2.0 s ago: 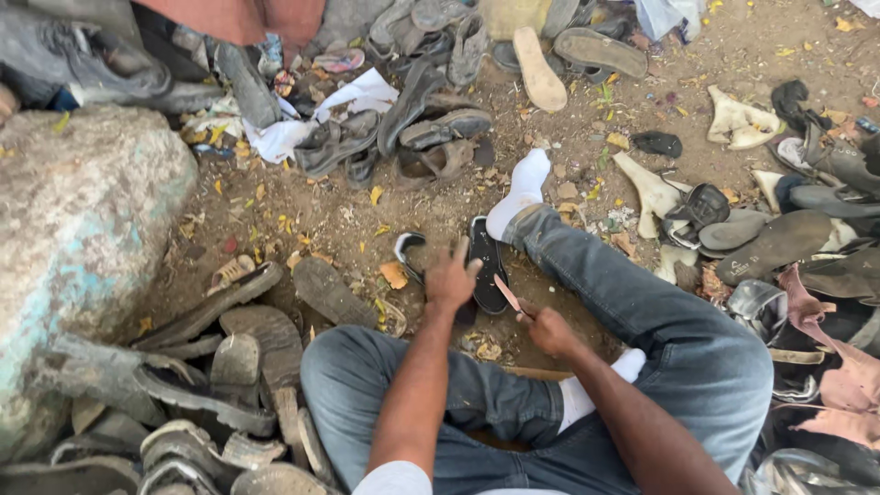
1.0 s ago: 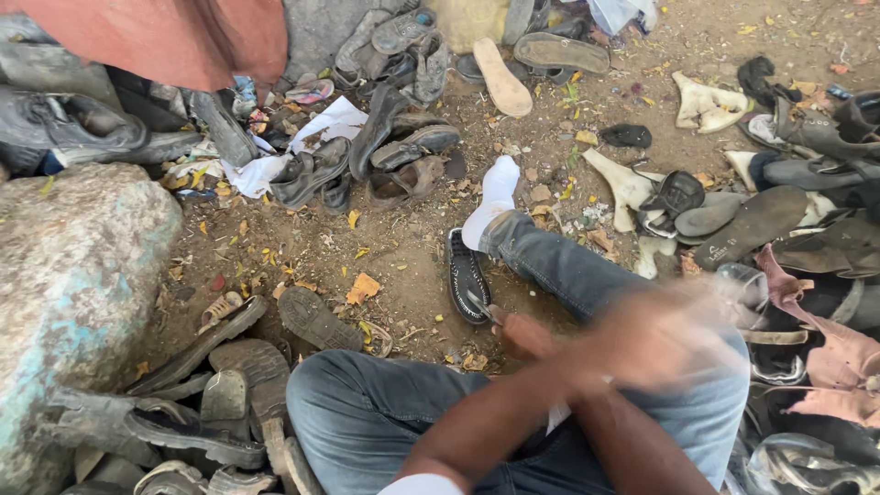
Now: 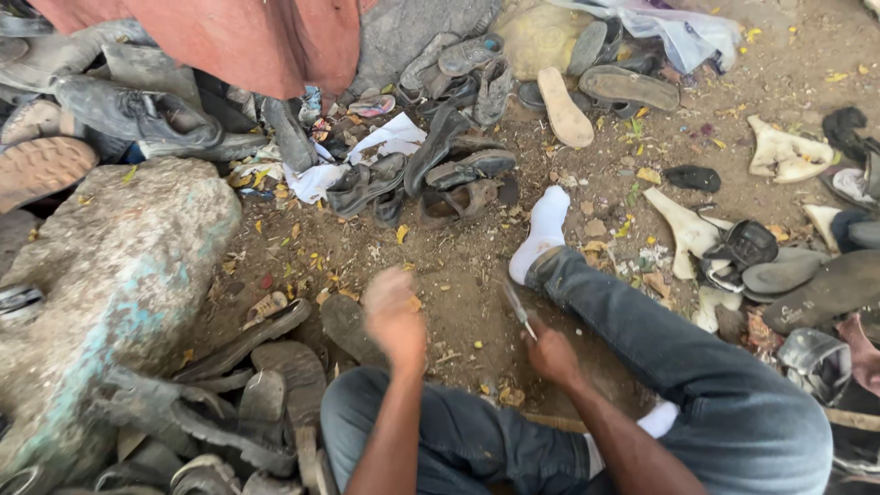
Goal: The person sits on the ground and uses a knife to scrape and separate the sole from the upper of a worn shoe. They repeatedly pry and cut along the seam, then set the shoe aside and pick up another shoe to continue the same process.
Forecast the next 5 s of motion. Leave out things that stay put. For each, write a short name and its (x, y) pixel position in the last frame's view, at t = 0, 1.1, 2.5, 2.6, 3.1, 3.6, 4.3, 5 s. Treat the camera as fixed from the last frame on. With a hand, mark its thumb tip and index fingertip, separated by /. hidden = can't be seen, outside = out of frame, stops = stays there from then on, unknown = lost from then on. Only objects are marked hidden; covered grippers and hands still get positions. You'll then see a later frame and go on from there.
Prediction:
knife: (521, 313) (540, 308) (530, 345) (527, 341) (508, 343) (503, 351) (510, 335) (521, 315)
worn brown shoe (upper): hidden hidden (494, 312) (495, 313) (495, 308) (490, 310) (485, 305) (494, 289)
left hand: (398, 283)/(404, 275) (513, 292)/(480, 268) (512, 308)/(509, 290) (512, 308)/(509, 292) (512, 304)/(510, 287) (509, 296)/(503, 281) (501, 331)/(491, 324) (516, 311)/(511, 302)
right hand: (526, 334)/(531, 313) (539, 323)/(543, 308) (542, 358)/(559, 366) (537, 352)/(535, 343) (515, 356)/(515, 352) (502, 360)/(503, 357) (514, 344)/(511, 334) (521, 324)/(523, 316)

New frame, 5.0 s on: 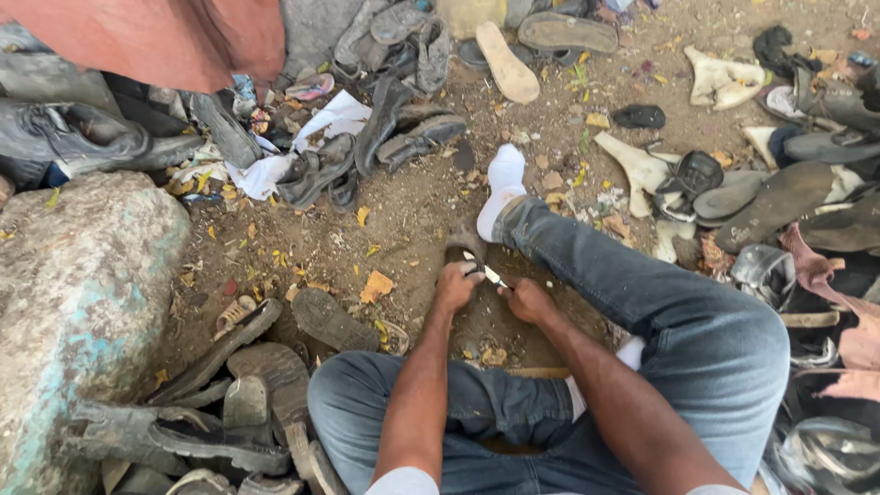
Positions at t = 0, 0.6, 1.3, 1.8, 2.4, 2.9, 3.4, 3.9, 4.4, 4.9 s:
knife: (492, 276) (483, 277) (486, 310) (486, 321) (510, 293) (507, 297) (505, 294) (491, 305) (485, 300) (508, 303)
worn brown shoe (upper): (463, 256) (458, 273) (457, 265) (456, 254) (472, 248) (469, 247) (476, 252) (479, 255) (475, 245) (462, 280)
left hand: (487, 274)/(482, 265) (471, 266)/(470, 259) (471, 259)/(467, 251) (474, 254)/(470, 245) (509, 255)/(496, 251) (499, 254)/(498, 255) (484, 245)/(484, 242) (473, 235)/(475, 238) (464, 278)/(468, 271) (476, 294)/(471, 290)
right hand: (494, 285)/(495, 277) (488, 287)/(491, 284) (501, 330)/(496, 320) (497, 340)/(498, 337) (512, 305)/(512, 295) (521, 324)/(523, 311) (502, 312)/(507, 303) (484, 306)/(484, 294) (479, 313)/(480, 306) (513, 317)/(514, 311)

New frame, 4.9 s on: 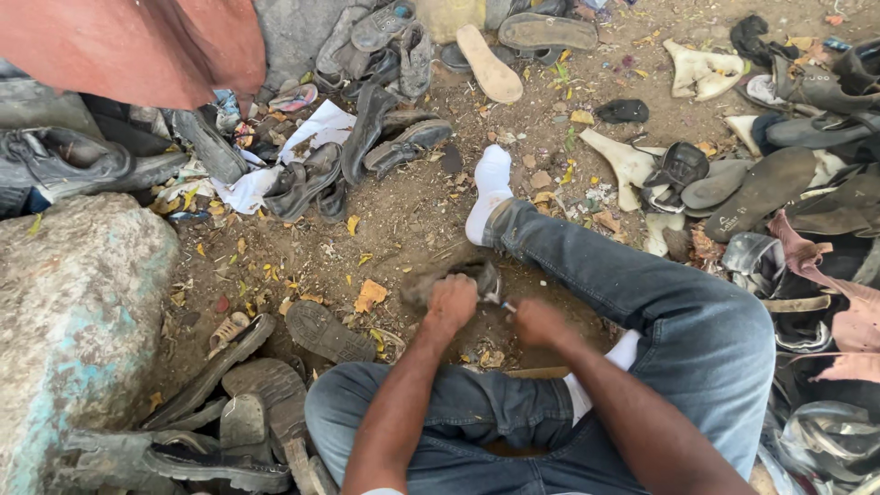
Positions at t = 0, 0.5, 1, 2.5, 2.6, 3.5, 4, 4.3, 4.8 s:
knife: (503, 304) (488, 280) (478, 286) (460, 296) (470, 318) (470, 293) (475, 293) (477, 280) (482, 290)
worn brown shoe (upper): (457, 283) (449, 258) (446, 261) (442, 270) (446, 269) (442, 271) (439, 258) (443, 250) (439, 249)
left hand: (471, 297)/(466, 293) (463, 255)/(453, 259) (461, 257)/(453, 259) (434, 248)/(435, 249) (433, 246)/(432, 246) (452, 309)/(441, 300) (462, 283)/(452, 280) (470, 267)/(459, 263) (465, 265)/(462, 264)
right hand: (509, 318)/(511, 312) (495, 303)/(501, 295) (480, 302)/(484, 297) (471, 322)/(472, 317) (475, 336)/(476, 329) (471, 305)/(476, 305) (468, 299)/(468, 290) (473, 285)/(473, 273) (483, 303)/(487, 303)

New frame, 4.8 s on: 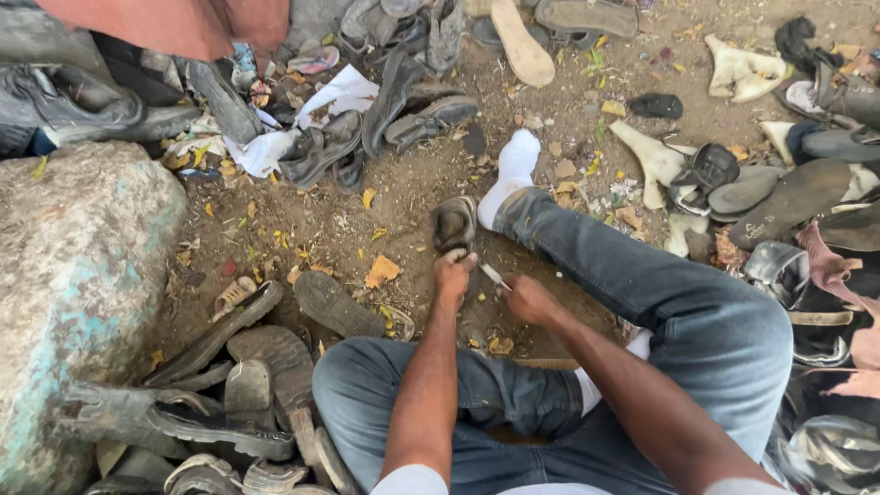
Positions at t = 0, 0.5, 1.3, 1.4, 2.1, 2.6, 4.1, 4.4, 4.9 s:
knife: (495, 276) (488, 289) (477, 306) (481, 313) (484, 302) (481, 314) (471, 311) (461, 313) (509, 328)
worn brown shoe (upper): (454, 231) (455, 230) (452, 233) (452, 232) (461, 231) (460, 231) (418, 233) (563, 225) hidden
left hand: (480, 249)/(475, 248) (479, 249)/(476, 246) (471, 240)/(470, 240) (468, 238)/(467, 239) (490, 254)/(475, 257) (488, 245)/(477, 254) (442, 238)/(423, 237) (606, 278)/(584, 241) (468, 238)/(463, 228)
right hand: (495, 289)/(498, 289) (485, 303)/(492, 307) (475, 320)/(480, 323) (477, 325)/(478, 327) (486, 318)/(488, 328) (482, 323)/(483, 332) (482, 332)/(488, 333) (480, 331)/(482, 325) (532, 351)/(528, 336)

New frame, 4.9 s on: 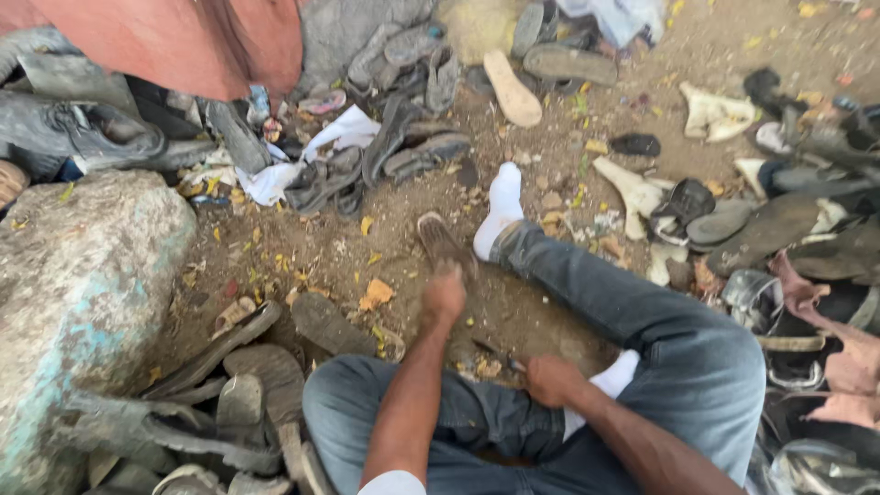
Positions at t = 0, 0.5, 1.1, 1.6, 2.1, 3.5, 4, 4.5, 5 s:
knife: (500, 355) (487, 340) (491, 344) (481, 351) (505, 294) (474, 280) (476, 284) (476, 290) (471, 301)
brown shoe sole: (443, 247) (263, 317) hidden hidden hidden hidden hidden hidden hidden
black shoe with strap: (348, 197) (348, 197) (348, 197) (358, 212) (442, 280) (458, 271) (460, 269) stops
left hand: (461, 266)/(456, 257) (303, 326)/(274, 333) (377, 219)/(360, 212) (376, 234)/(359, 232) (433, 307)/(427, 299) (468, 280)/(460, 270) (467, 283)/(459, 277) (462, 274)/(450, 269) (460, 273)/(450, 272)
right hand: (522, 377)/(519, 364) (505, 360)/(500, 342) (508, 363)/(507, 356) (498, 368)/(505, 369) (506, 316)/(512, 295) (480, 299)/(484, 287) (490, 312)/(491, 293) (485, 319)/(492, 304) (474, 314)/(474, 323)

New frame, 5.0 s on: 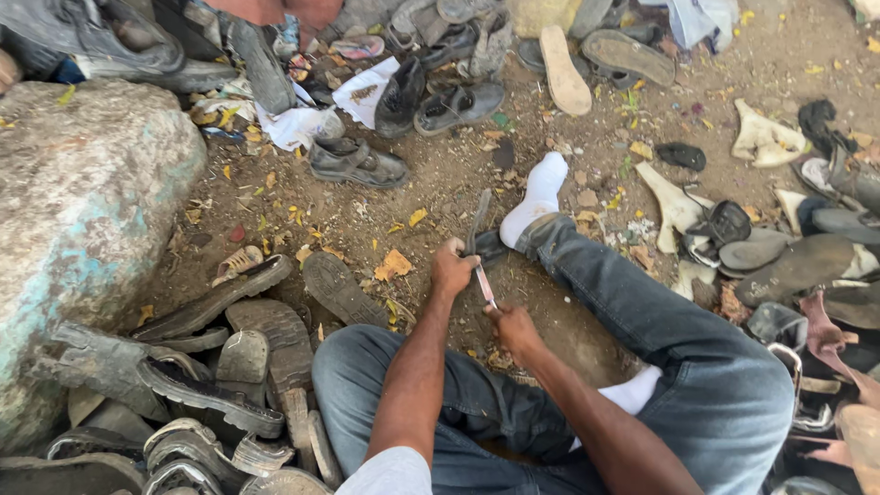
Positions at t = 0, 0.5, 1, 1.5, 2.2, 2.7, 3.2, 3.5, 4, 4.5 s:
knife: (485, 287) (478, 283) (473, 288) (463, 315) (495, 323) (517, 302) (499, 310) (500, 304) (502, 319) (504, 333)
black shoe with strap: (483, 247) (481, 250) (480, 249) (475, 252) (488, 250) (484, 256) (485, 260) (491, 260) (494, 263) (503, 269)
left hand: (480, 257)/(469, 254) (479, 254)/(468, 250) (480, 254)/(468, 249) (475, 246)/(462, 242) (495, 271)/(495, 267) (493, 269)/(478, 271) (495, 273)/(485, 276) (507, 280)/(498, 285) (505, 273)/(504, 269) (505, 261)/(505, 258)
right hand: (487, 301)/(486, 310) (472, 295)/(472, 304) (463, 295)/(466, 312) (460, 329)/(461, 337) (485, 324)/(487, 328) (515, 327)/(516, 328) (496, 323)/(501, 325) (498, 314)/(502, 315) (500, 340)/(503, 334) (497, 344)/(498, 349)

